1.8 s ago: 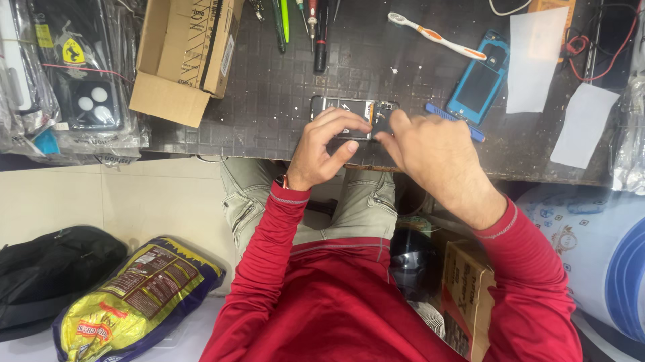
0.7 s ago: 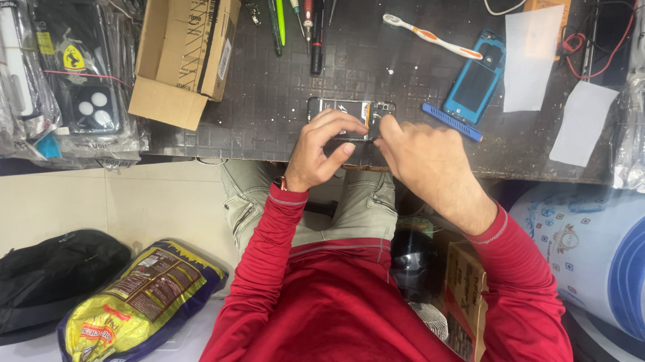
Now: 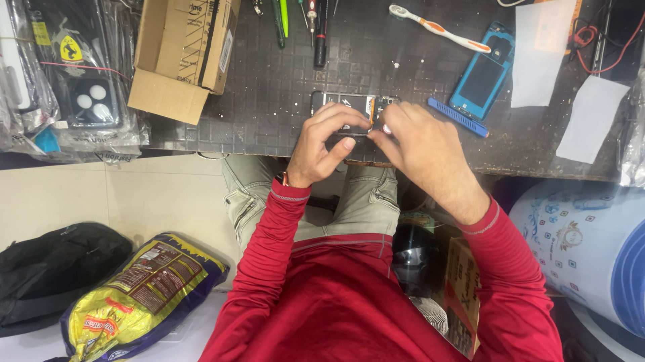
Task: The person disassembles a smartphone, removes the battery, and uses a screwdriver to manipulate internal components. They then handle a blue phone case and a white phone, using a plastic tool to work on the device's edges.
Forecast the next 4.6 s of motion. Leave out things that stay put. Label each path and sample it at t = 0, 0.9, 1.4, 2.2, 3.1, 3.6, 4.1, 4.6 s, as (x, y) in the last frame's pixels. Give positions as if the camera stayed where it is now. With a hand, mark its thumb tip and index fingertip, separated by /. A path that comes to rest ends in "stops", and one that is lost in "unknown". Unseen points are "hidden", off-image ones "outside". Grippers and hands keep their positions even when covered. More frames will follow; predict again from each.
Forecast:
opened black smartphone with exposed battery: (356, 114) (357, 116) (382, 108) (368, 108) stops
pink precision screwdriver: (386, 129) hidden hidden hidden (418, 177) (412, 198) (413, 207) (426, 192)
left hand: (354, 142)/(361, 126) (279, 148)/(286, 129) (291, 108)/(295, 104) (311, 93)/(306, 93) (335, 168)/(350, 171) (344, 182)/(359, 178) (348, 184)/(362, 182) (327, 177)/(370, 188)
right hand: (375, 136)/(394, 128) (374, 140)/(385, 95) (392, 135)/(415, 93) (423, 101)/(421, 86) (387, 182)/(465, 159) (375, 189)/(454, 194) (375, 193)/(450, 211) (400, 192)/(479, 172)

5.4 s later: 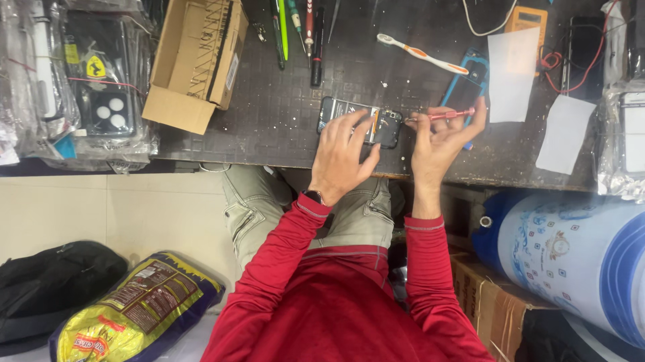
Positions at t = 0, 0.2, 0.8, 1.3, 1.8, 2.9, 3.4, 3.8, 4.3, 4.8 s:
pink precision screwdriver: (439, 116) (438, 117) (425, 119) (417, 117) (415, 116) (409, 115) (442, 127) (430, 176) (430, 187) (428, 189)
left hand: (375, 146)/(370, 119) (381, 153)/(386, 125) (380, 154)/(387, 127) (380, 155)/(387, 127) (379, 155)/(386, 129) (378, 154)/(386, 128) (375, 151)/(375, 125) (379, 184)/(377, 168) (385, 201)/(379, 191) (386, 206)/(382, 194)
right hand: (422, 113)/(483, 93) (419, 116)/(478, 93) (408, 119)/(461, 98) (411, 120)/(433, 96) (418, 119)/(427, 101) (414, 113)/(426, 104) (428, 123)/(469, 104) (417, 172)/(461, 156) (409, 187)/(456, 170) (417, 184)/(450, 163)

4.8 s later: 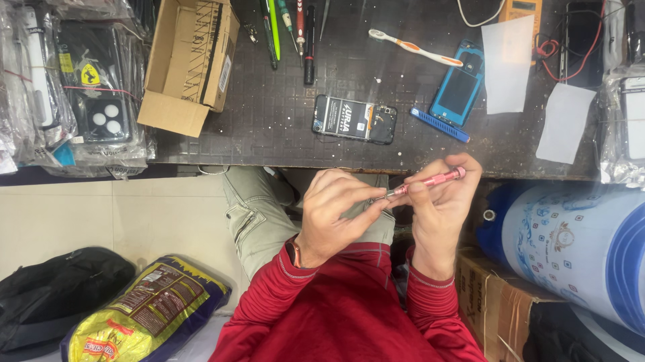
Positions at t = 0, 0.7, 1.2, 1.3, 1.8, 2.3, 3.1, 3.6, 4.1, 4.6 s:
opened black smartphone with exposed battery: (355, 120) (355, 120) (372, 129) (377, 133) (378, 136) (340, 121) (269, 117) (275, 117) (278, 119) (276, 124)
pink precision screwdriver: (425, 183) (414, 197) (410, 203) (409, 201) (413, 199) (420, 157) (381, 90) stops
blue phone back cover: (458, 85) (458, 85) (458, 85) (458, 85) (458, 85) (458, 85) (458, 85) (463, 82) (469, 91) (486, 90)
left hand: (384, 202)/(379, 190) (343, 172)/(332, 143) (353, 160)/(342, 134) (358, 169)/(348, 145) (373, 162)/(349, 125) (335, 132)/(328, 128) (285, 131)/(277, 107) (294, 129)/(286, 108) stops
right hand: (415, 179)/(448, 157) (412, 190)/(428, 178) (405, 197)/(419, 186) (407, 195)/(422, 185) (414, 190)/(429, 181) (418, 153)/(462, 130) (424, 112)/(445, 100) (458, 100)/(489, 98) (498, 91)/(487, 99) (507, 112)/(490, 98)

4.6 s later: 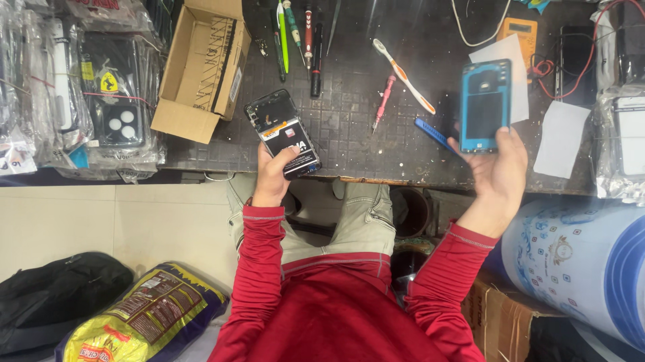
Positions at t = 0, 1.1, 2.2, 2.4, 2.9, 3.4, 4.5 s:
opened black smartphone with exposed battery: (282, 134) (337, 174) (248, 177) (249, 176) (249, 175) (279, 150) (340, 125)
pink precision screwdriver: (383, 103) (383, 103) (360, 104) (330, 114) (318, 121) (379, 104) (405, 118)
blue phone back cover: (485, 106) (495, 110) (469, 107) stops
left hand: (298, 142)/(293, 120) (341, 181)/(350, 153) (234, 183)/(248, 154) (235, 181)/(249, 153) (236, 181)/(251, 153) (251, 138)/(285, 128) (358, 146)/(354, 101)
right hand: (505, 128)/(488, 114) (482, 134)/(506, 105) (348, 111)/(350, 101) (315, 112)/(314, 105) (304, 127)/(308, 118) (362, 98)/(392, 73) (387, 116)/(445, 92)

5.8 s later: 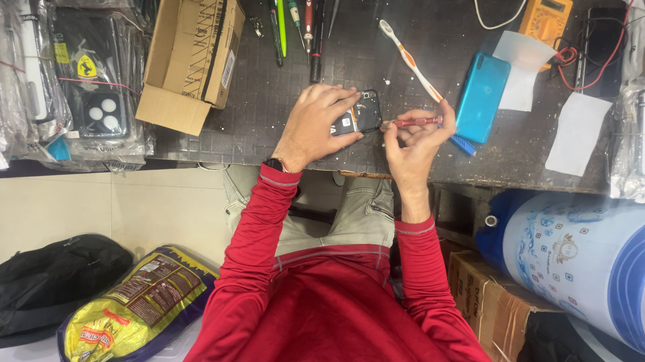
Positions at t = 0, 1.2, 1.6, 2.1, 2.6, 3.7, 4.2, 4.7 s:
pink precision screwdriver: (412, 122) (412, 122) (415, 117) (413, 115) (412, 116) (385, 123) (386, 124) (399, 125)
left hand: (358, 137)/(357, 94) (356, 138)/(372, 120) (356, 136)/(373, 114) (356, 137)/(372, 122) (355, 137)/(371, 126) (353, 138)/(367, 124) stops
right hand: (391, 127)/(443, 100) (393, 123)/(448, 96) (399, 116)/(449, 91) (396, 113)/(443, 88) (396, 115)/(443, 92) (384, 129)/(388, 117) (387, 127)/(402, 120) (385, 117)/(407, 112)

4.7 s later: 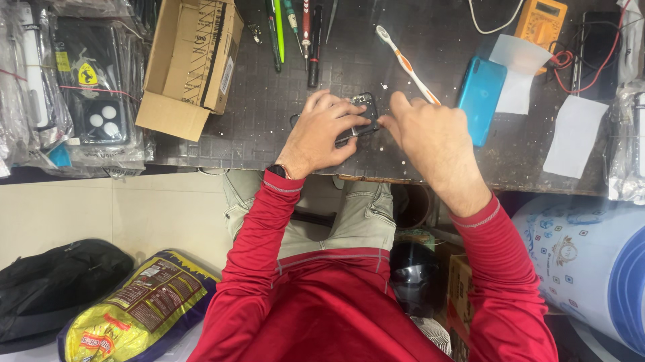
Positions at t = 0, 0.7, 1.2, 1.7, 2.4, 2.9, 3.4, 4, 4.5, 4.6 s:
pink precision screwdriver: (397, 128) (414, 129) (383, 143) (435, 109) (415, 96) (395, 81) (373, 100) (351, 101) (352, 105) (352, 106)
left hand: (353, 140)/(365, 123) (317, 95)/(346, 107) (326, 101)/(348, 109) (356, 127)/(354, 101) (326, 127)/(316, 107) (333, 149)/(290, 107) (332, 150)/(300, 116) (335, 149)/(311, 118) (329, 141)/(311, 122) (322, 136)/(313, 127)
right hand: (383, 121)/(405, 115) (391, 132)/(425, 111) (363, 148)/(396, 128) (419, 108)/(474, 87) (396, 96)/(448, 68) (376, 85)/(426, 45) (353, 113)/(396, 70) (334, 112)/(371, 67) (335, 117)/(370, 72) (335, 117)/(369, 73)

